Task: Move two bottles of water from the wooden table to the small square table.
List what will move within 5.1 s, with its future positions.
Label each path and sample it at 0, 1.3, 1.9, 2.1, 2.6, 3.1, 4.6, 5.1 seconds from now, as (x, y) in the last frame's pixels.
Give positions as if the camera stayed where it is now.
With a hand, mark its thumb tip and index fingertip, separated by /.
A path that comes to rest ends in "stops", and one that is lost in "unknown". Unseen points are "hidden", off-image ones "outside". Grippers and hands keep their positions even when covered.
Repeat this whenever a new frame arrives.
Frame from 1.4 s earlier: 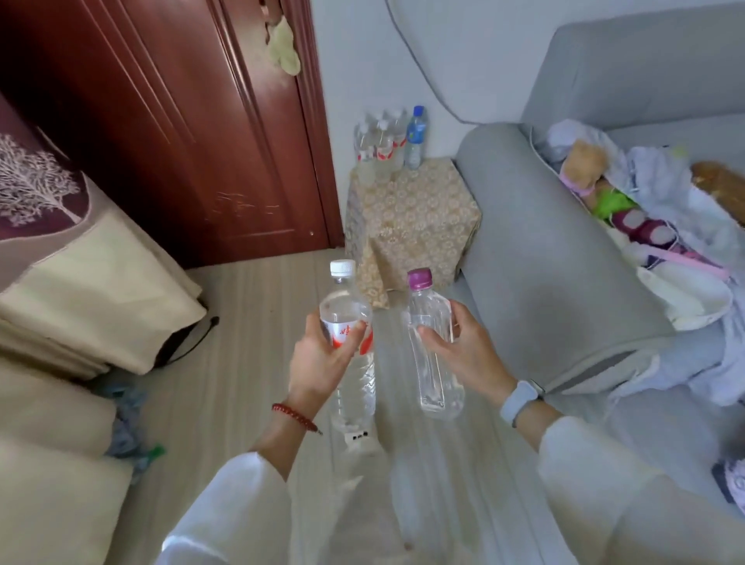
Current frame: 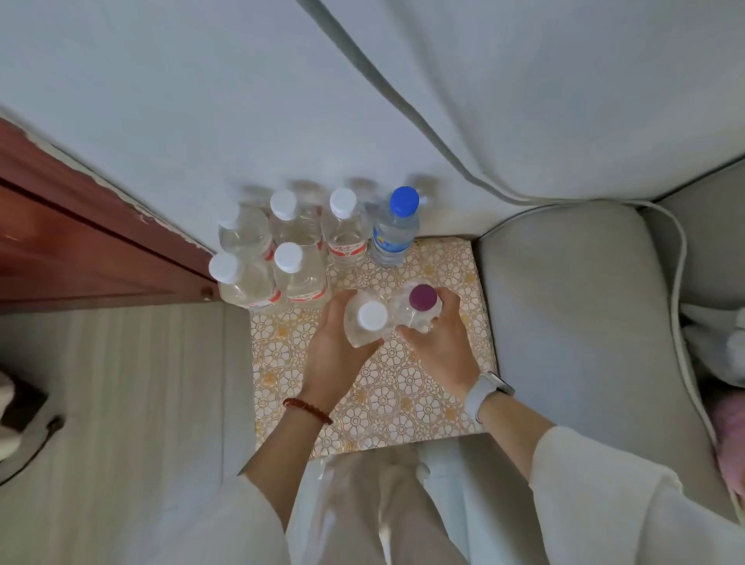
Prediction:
white-capped water bottle with red and white label: (367, 319) (355, 270) stops
purple-capped clear bottle: (417, 309) (395, 268) stops
left hand: (383, 341)/(355, 291) (353, 279)/(350, 241) (352, 286)/(353, 243) (351, 292)/(346, 233) outside unknown
right hand: (397, 326)/(424, 294) (384, 259)/(405, 246) (389, 260)/(400, 245) (396, 267)/(411, 226) outside unknown

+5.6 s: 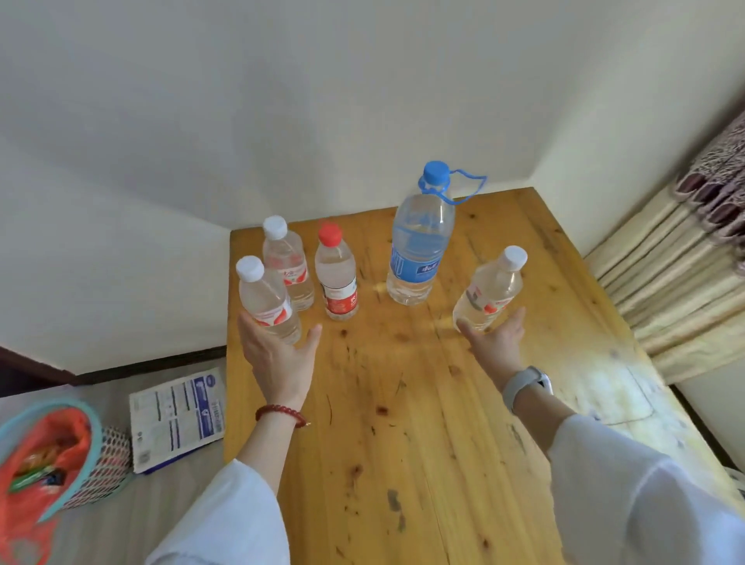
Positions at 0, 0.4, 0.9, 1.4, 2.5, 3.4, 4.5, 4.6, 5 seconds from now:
white-capped water bottle with red and white label: (269, 303) (266, 297) (404, 422) outside hidden hidden hidden hidden hidden
white-capped water bottle with red and white label: (489, 291) (487, 297) (536, 470) hidden hidden hidden hidden hidden hidden
left hand: (320, 326)/(241, 310) (296, 295)/(248, 285) (438, 439)/(402, 393) unknown
right hand: (455, 321)/(520, 308) (460, 305)/(497, 295) (521, 469)/(549, 438) unknown

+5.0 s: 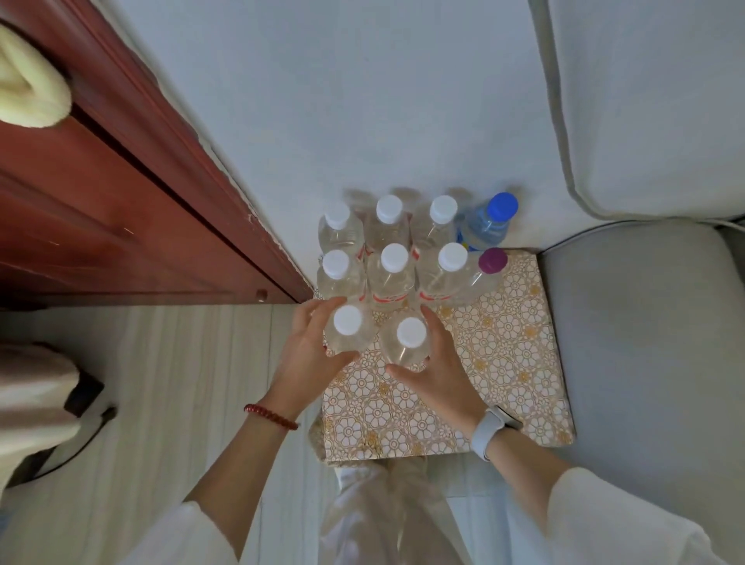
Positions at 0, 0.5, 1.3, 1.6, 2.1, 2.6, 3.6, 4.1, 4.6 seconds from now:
white-capped water bottle with red and white label: (406, 339) (394, 321) (399, 322) stops
left hand: (356, 353)/(343, 297) (345, 352)/(337, 299) (353, 349)/(329, 294) (334, 374)/(299, 327) outside unknown
right hand: (384, 364)/(420, 302) (367, 341)/(402, 295) (373, 346)/(415, 287) (397, 371)/(406, 340) outside unknown

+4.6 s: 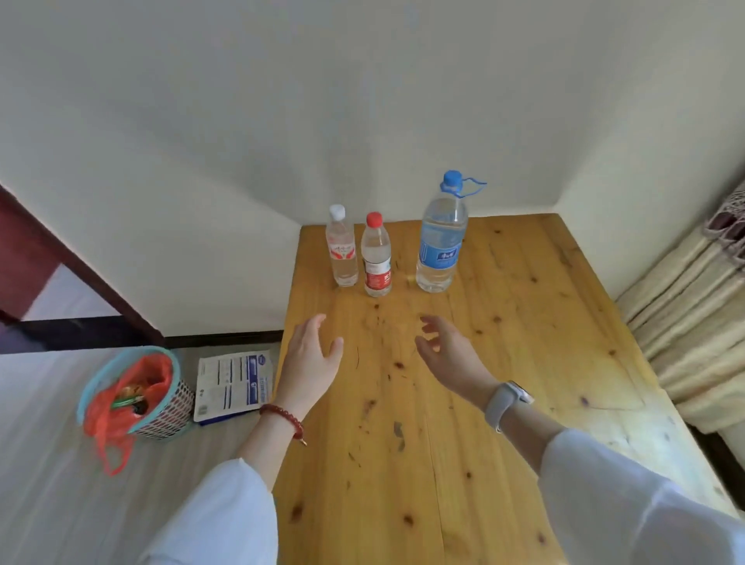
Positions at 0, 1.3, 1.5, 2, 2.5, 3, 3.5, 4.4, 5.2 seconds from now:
white-capped water bottle with red and white label: (342, 247) (380, 334) (456, 421) hidden hidden hidden hidden hidden hidden
red-capped water bottle: (376, 255) (437, 370) (517, 482) hidden hidden hidden hidden hidden hidden
left hand: (342, 333)/(324, 308) (394, 336)/(389, 320) (474, 427)/(464, 403) unknown
right hand: (415, 333)/(420, 312) (422, 369)/(448, 354) (497, 469)/(533, 452) unknown

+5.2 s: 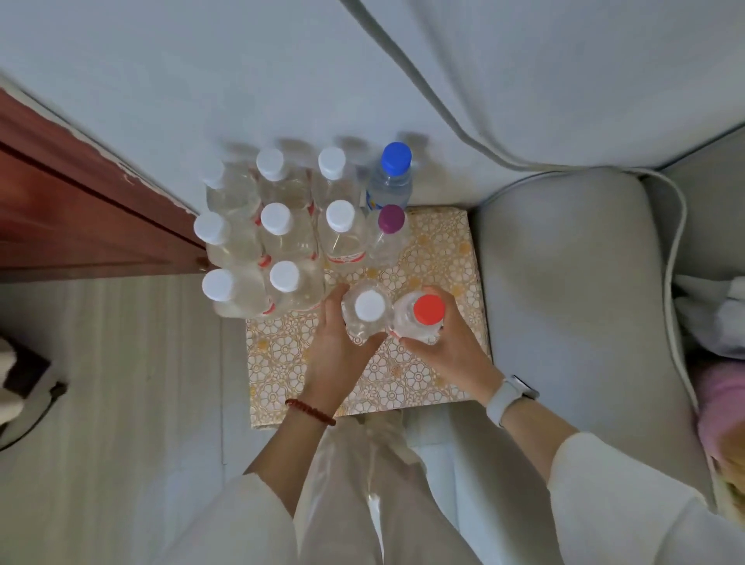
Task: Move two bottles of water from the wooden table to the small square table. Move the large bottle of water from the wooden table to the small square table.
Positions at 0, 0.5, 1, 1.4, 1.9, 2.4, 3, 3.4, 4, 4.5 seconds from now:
white-capped water bottle with red and white label: (367, 312) (363, 294) (350, 278) (351, 281) (351, 281) hidden hidden hidden hidden hidden
red-capped water bottle: (419, 317) (415, 308) (394, 275) stops
left hand: (386, 334)/(347, 284) (363, 323)/(362, 282) (344, 301)/(353, 261) (343, 298)/(339, 244) outside unknown
right hand: (396, 339)/(414, 288) (408, 314)/(414, 283) (385, 279)/(391, 250) (397, 278)/(404, 235) outside unknown

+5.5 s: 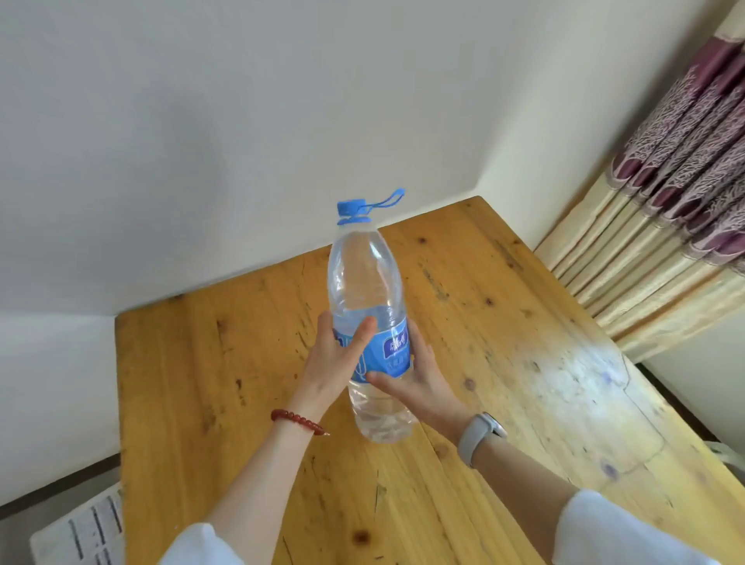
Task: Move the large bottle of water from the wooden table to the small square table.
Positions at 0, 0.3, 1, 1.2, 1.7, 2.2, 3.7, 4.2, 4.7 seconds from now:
large water bottle with blue cap and handle: (371, 326) (428, 506) hidden hidden hidden hidden hidden hidden hidden
left hand: (376, 317)/(358, 307) (434, 481)/(406, 462) unknown
right hand: (364, 373)/(390, 310) (428, 558)/(445, 488) unknown

